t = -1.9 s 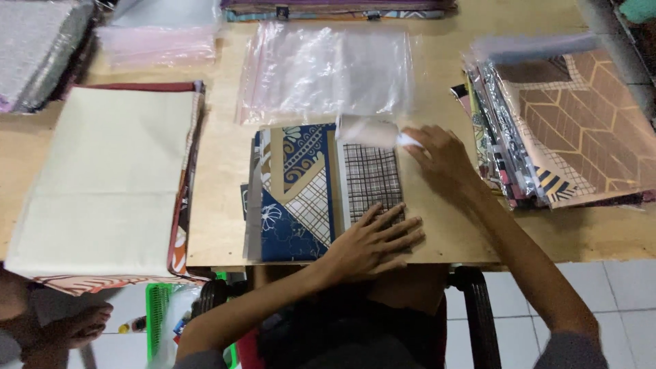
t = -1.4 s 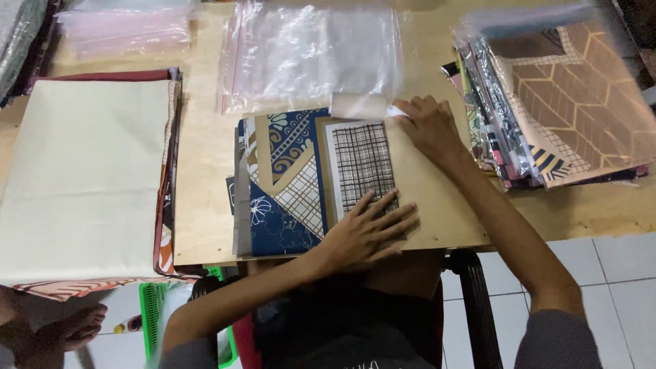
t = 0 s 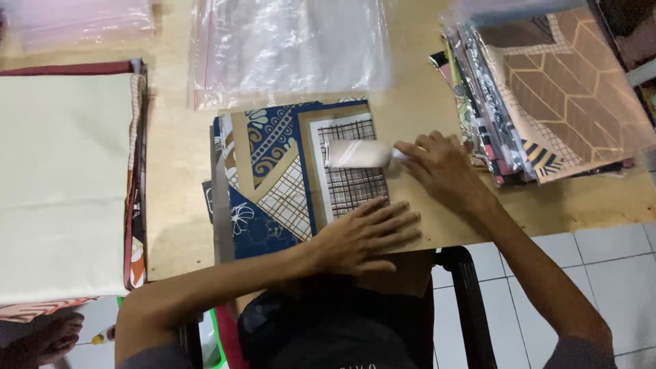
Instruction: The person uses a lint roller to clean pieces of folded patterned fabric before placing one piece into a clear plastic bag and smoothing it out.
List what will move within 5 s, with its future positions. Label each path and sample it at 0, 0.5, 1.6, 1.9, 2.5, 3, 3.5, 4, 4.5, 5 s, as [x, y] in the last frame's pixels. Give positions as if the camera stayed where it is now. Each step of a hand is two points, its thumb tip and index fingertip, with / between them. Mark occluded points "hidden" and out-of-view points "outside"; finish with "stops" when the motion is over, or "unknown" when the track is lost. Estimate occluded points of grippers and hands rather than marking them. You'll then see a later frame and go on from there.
lint roller with white handle: [373, 154] [373, 85] [350, 192] [359, 213] [359, 225] [394, 176] [360, 98] [287, 172] [249, 109] [286, 182]
left hand: [399, 269]/[422, 231] [381, 224]/[393, 178] [297, 145]/[292, 104] [303, 162]/[300, 123] [315, 226]/[312, 181] [379, 266]/[393, 223] [386, 260]/[405, 223] [319, 250]/[330, 210] [311, 249]/[318, 210] [276, 155]/[285, 130]
right hand: [405, 162]/[400, 148] [400, 114]/[401, 96] [365, 244]/[353, 237] [362, 260]/[353, 256] [371, 271]/[361, 267] [423, 195]/[422, 180] [382, 110]/[383, 97] [321, 168]/[305, 154] [281, 117]/[274, 104] [321, 183]/[307, 168]

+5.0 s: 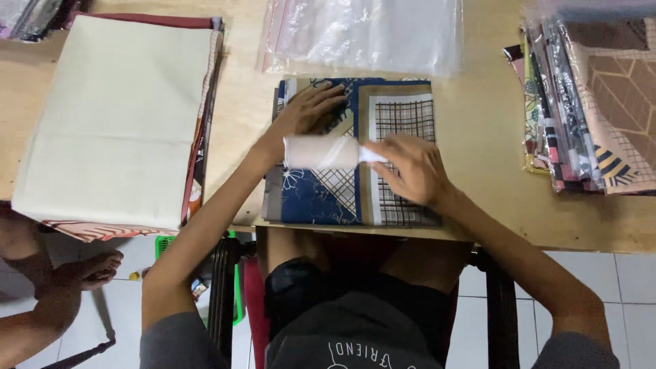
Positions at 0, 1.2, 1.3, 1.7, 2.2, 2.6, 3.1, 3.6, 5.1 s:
lint roller with white handle: [340, 153] [467, 206] [471, 203] [422, 211] [436, 165] [431, 87] [423, 136] [386, 94] [322, 128]
left hand: [335, 125]/[348, 102] [354, 198]/[351, 156] [355, 198]/[352, 155] [355, 198]/[353, 154] [437, 249]/[458, 209] [439, 243]/[458, 206] [440, 244]/[459, 206] [400, 223]/[424, 185] [358, 212]/[372, 176]
right hand: [375, 159]/[364, 141] [451, 251]/[443, 258] [448, 253]/[441, 259] [426, 262]/[415, 261] [469, 193]/[471, 172] [453, 105]/[459, 94] [451, 144]/[455, 133] [417, 117]/[415, 99] [356, 132]/[341, 116]

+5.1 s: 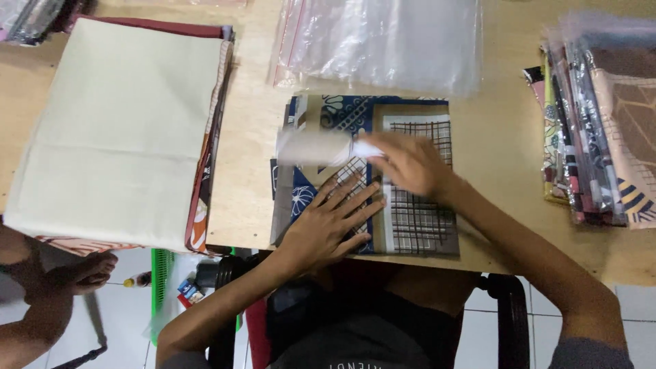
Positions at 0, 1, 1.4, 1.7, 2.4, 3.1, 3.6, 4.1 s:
lint roller with white handle: [334, 148] [330, 185] [323, 264] [337, 252] [462, 250] [512, 245] [454, 149] [457, 136]
left hand: [371, 239]/[387, 202] [331, 129]/[341, 123] [333, 127]/[342, 119] [307, 162]/[325, 140] [357, 234]/[355, 184] [380, 255]/[382, 216] [460, 273]/[483, 234] [464, 273]/[484, 235]
right hand: [370, 153]/[354, 136] [370, 194]/[361, 177] [365, 283]/[359, 257] [347, 305]/[348, 289] [442, 292]/[432, 290] [509, 282]/[508, 279] [477, 165]/[476, 155] [485, 159]/[484, 153]

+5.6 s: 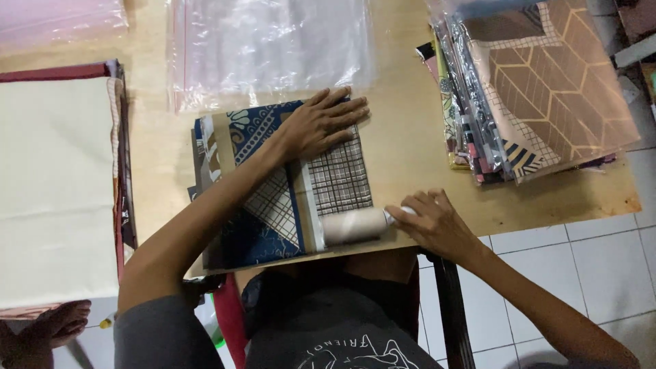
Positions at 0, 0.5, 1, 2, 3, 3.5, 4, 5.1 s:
lint roller with white handle: [369, 222] [401, 186] [343, 109] [383, 250] [232, 116] [214, 161] [225, 170] [258, 177]
left hand: [354, 138]/[369, 115] [375, 201]/[384, 162] [382, 249]/[403, 211] [359, 148]/[376, 122] [372, 259]/[384, 216] [288, 229]/[284, 217] [284, 228]/[270, 231] [283, 233]/[274, 236]
right hand: [395, 224]/[388, 211] [426, 195]/[423, 185] [366, 113]/[363, 103] [409, 246]/[402, 233] [268, 124]/[255, 108] [255, 157]/[237, 147] [262, 161]/[250, 156] [295, 174]/[282, 165]

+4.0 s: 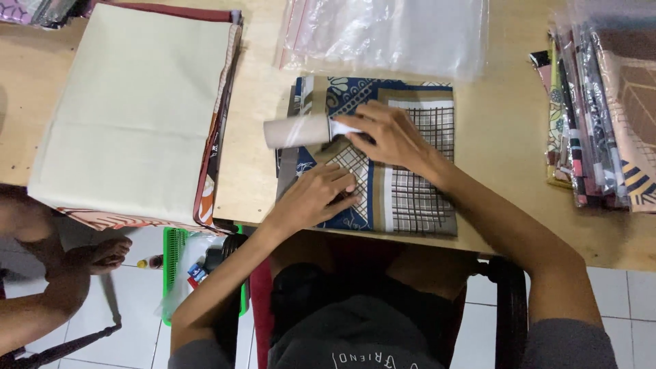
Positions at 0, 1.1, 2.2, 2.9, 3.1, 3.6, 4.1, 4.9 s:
lint roller with white handle: [313, 129] [344, 142] [339, 154] [358, 128] [370, 86] [380, 92] [390, 112] [427, 121]
left hand: [361, 196]/[347, 195] [359, 201]/[349, 202] [354, 198]/[339, 205] [352, 200]/[342, 203] [354, 202]/[348, 203] [354, 203]/[349, 201] [355, 202]/[357, 196] [380, 212]/[389, 210]
right hand: [350, 129]/[340, 121] [382, 148]/[370, 136] [381, 158]/[365, 142] [400, 135]/[383, 117] [403, 116]/[392, 94] [416, 114]/[407, 94] [433, 125]/[419, 107] [471, 132]/[455, 123]

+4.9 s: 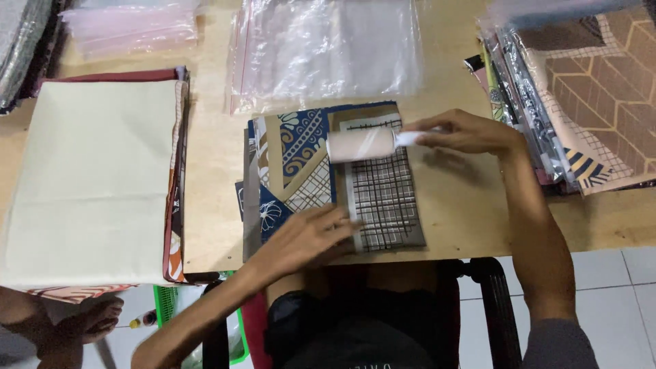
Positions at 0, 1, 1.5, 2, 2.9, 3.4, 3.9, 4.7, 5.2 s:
lint roller with white handle: [378, 141] [389, 116] [395, 112] [403, 101] [413, 221] [326, 200] [295, 196] [304, 262] [283, 155]
left hand: [347, 238]/[355, 235] [402, 279]/[433, 245] [403, 279]/[433, 245] [397, 209]/[418, 189] [385, 150]/[402, 127] [332, 128]/[343, 121] [324, 126]/[339, 115] [326, 125]/[339, 110] [339, 282]/[360, 240]
right hand: [419, 146]/[405, 138] [432, 128]/[422, 117] [439, 123]/[427, 114] [442, 112]/[436, 114] [452, 228]/[440, 217] [369, 210]/[360, 190] [339, 209]/[327, 191] [350, 250]/[329, 236] [319, 155]/[305, 145]

